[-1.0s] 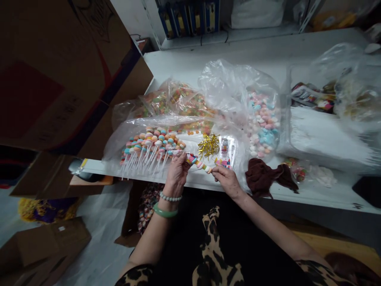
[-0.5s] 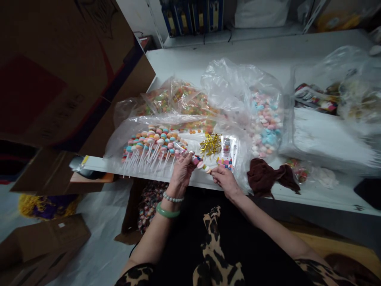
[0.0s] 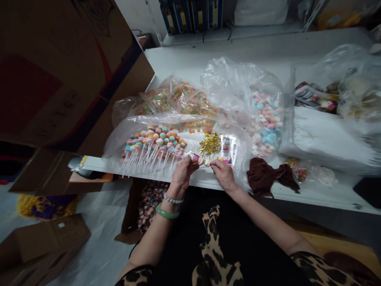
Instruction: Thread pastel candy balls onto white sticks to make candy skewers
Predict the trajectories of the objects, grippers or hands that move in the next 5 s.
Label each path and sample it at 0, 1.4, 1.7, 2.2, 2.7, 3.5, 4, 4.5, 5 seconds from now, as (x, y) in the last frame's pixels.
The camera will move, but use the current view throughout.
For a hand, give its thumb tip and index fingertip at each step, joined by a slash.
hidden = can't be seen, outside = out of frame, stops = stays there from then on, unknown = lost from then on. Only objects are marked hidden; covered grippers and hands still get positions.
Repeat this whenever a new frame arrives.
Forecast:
pastel candy skewer: (202, 160) (204, 159) (201, 160) (202, 159) (201, 161) (194, 155) stops
clear printed candy wrapper: (193, 158) (198, 157) (195, 155) (194, 153) (194, 152) (189, 149) (190, 152) stops
left hand: (191, 155)/(194, 160) (203, 155)/(203, 160) (199, 154)/(200, 158) (200, 153)/(202, 160) (195, 148)/(194, 146) (190, 146)/(192, 146) (190, 145)/(192, 147) (190, 145)/(191, 145) (195, 148)/(195, 151)
right hand: (212, 166)/(208, 167) (208, 159)/(209, 163) (204, 162)/(202, 162) (205, 159)/(207, 165) (206, 169)/(203, 163) (201, 163)/(202, 165) (198, 162)/(199, 165) (197, 161)/(200, 167) (199, 157)/(202, 163)

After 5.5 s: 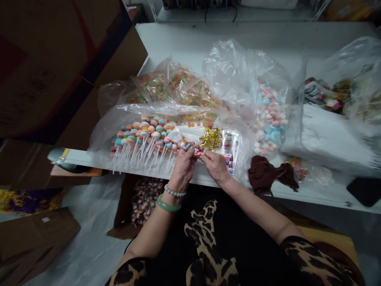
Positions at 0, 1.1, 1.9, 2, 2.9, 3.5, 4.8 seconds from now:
pastel candy skewer: (191, 149) (191, 152) (183, 152) (184, 152) (183, 150) (186, 146) (190, 153)
clear printed candy wrapper: (189, 147) (189, 150) (181, 150) (182, 150) (183, 150) (186, 146) (190, 153)
left hand: (196, 145)/(192, 144) (190, 143)/(193, 148) (178, 136)/(179, 139) (179, 137)/(178, 141) (185, 141)/(187, 146) (196, 150)/(200, 155) (199, 153)/(193, 160)
right hand: (199, 155)/(203, 163) (199, 159)/(200, 164) (196, 163)/(198, 164) (198, 162)/(199, 163) (195, 160)/(193, 162) (197, 158)/(195, 159) (202, 160)/(197, 155)

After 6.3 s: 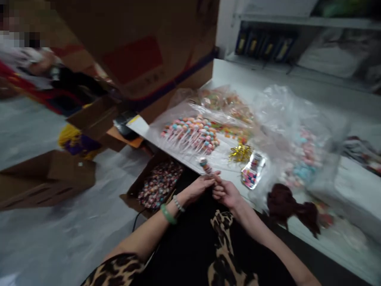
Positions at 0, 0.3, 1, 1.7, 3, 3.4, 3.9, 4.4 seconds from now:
pastel candy skewer: (207, 167) (211, 167) (213, 155) (235, 155) (235, 181) (229, 158) (224, 180) hidden
clear printed candy wrapper: (205, 165) (211, 165) (214, 154) (236, 154) (237, 181) (229, 156) (225, 181) hidden
gold twist tie: hidden hidden (233, 161) (226, 164) (223, 177) (226, 162) (221, 179) hidden
left hand: (217, 179)/(219, 178) (212, 179)/(211, 185) (211, 163)/(208, 168) (228, 162)/(223, 167) (225, 174)/(219, 177) (224, 163)/(224, 166) (223, 180)/(219, 183) (190, 175)/(189, 176)
right hand: (213, 177)/(217, 184) (208, 170)/(208, 170) (234, 163)/(232, 166) (228, 166)/(224, 167) unknown

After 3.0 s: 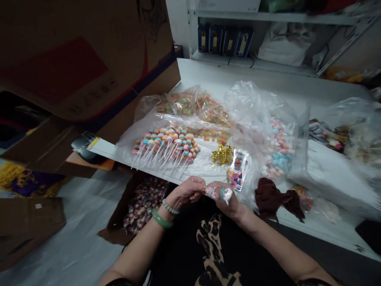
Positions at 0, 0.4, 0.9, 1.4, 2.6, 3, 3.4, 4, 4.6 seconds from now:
pastel candy skewer: (218, 193) (208, 168) (209, 193) hidden hidden hidden hidden hidden hidden
clear printed candy wrapper: (220, 193) (208, 167) (209, 193) hidden hidden hidden hidden hidden hidden
gold twist tie: (205, 191) (206, 174) (205, 192) hidden hidden hidden hidden hidden hidden
left hand: (207, 188)/(202, 193) (204, 176)/(205, 179) (206, 195)/(204, 198) (173, 194)/(172, 195) (229, 197)/(239, 192) (228, 176)/(222, 173) (230, 171)/(226, 176) (229, 174)/(227, 174) (205, 181)/(206, 182)

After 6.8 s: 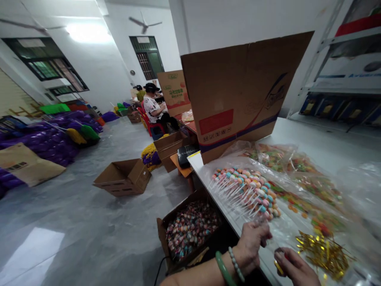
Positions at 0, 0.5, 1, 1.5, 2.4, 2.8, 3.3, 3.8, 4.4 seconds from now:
clear printed candy wrapper: (271, 248) (274, 248) (277, 245) (261, 230) (223, 205) (225, 208) (226, 206) (227, 208) (277, 233)
pastel candy skewer: hidden hidden hidden hidden hidden hidden hidden (270, 204) (282, 251)
left hand: (272, 223)/(268, 232) (265, 218)/(261, 225) (284, 239)/(276, 241) (268, 230)/(264, 236) (225, 203)/(225, 203) (228, 207)/(227, 207) (229, 206)/(228, 207) (230, 207)/(229, 207) (287, 230)/(287, 229)
right hand: (275, 247)/(278, 260) (281, 253)/(282, 266) (286, 252)/(287, 257) (270, 238)/(265, 244) (251, 191)/(250, 195) (249, 191)/(249, 193) unknown

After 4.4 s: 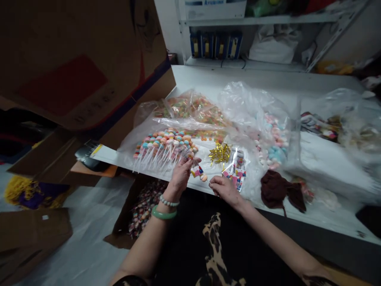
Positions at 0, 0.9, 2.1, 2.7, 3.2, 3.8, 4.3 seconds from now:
clear printed candy wrapper: (190, 166) (190, 159) (198, 157) (202, 159) (192, 155) (187, 154) (182, 158)
pastel candy skewer: (199, 173) (202, 154) (213, 146) (209, 146) (219, 144) (206, 161) (203, 166)
left hand: (195, 159)/(196, 159) (198, 158)/(196, 159) (204, 158)/(202, 159) (210, 160)/(210, 162) (195, 154)/(197, 159) (191, 153)/(194, 157) (190, 155)/(192, 158)
right hand: (211, 186)/(212, 189) (207, 165)/(207, 167) (210, 162)/(212, 160) (211, 164)/(212, 161) (223, 156)/(220, 157) (221, 172)/(216, 174) (223, 174)/(217, 175)

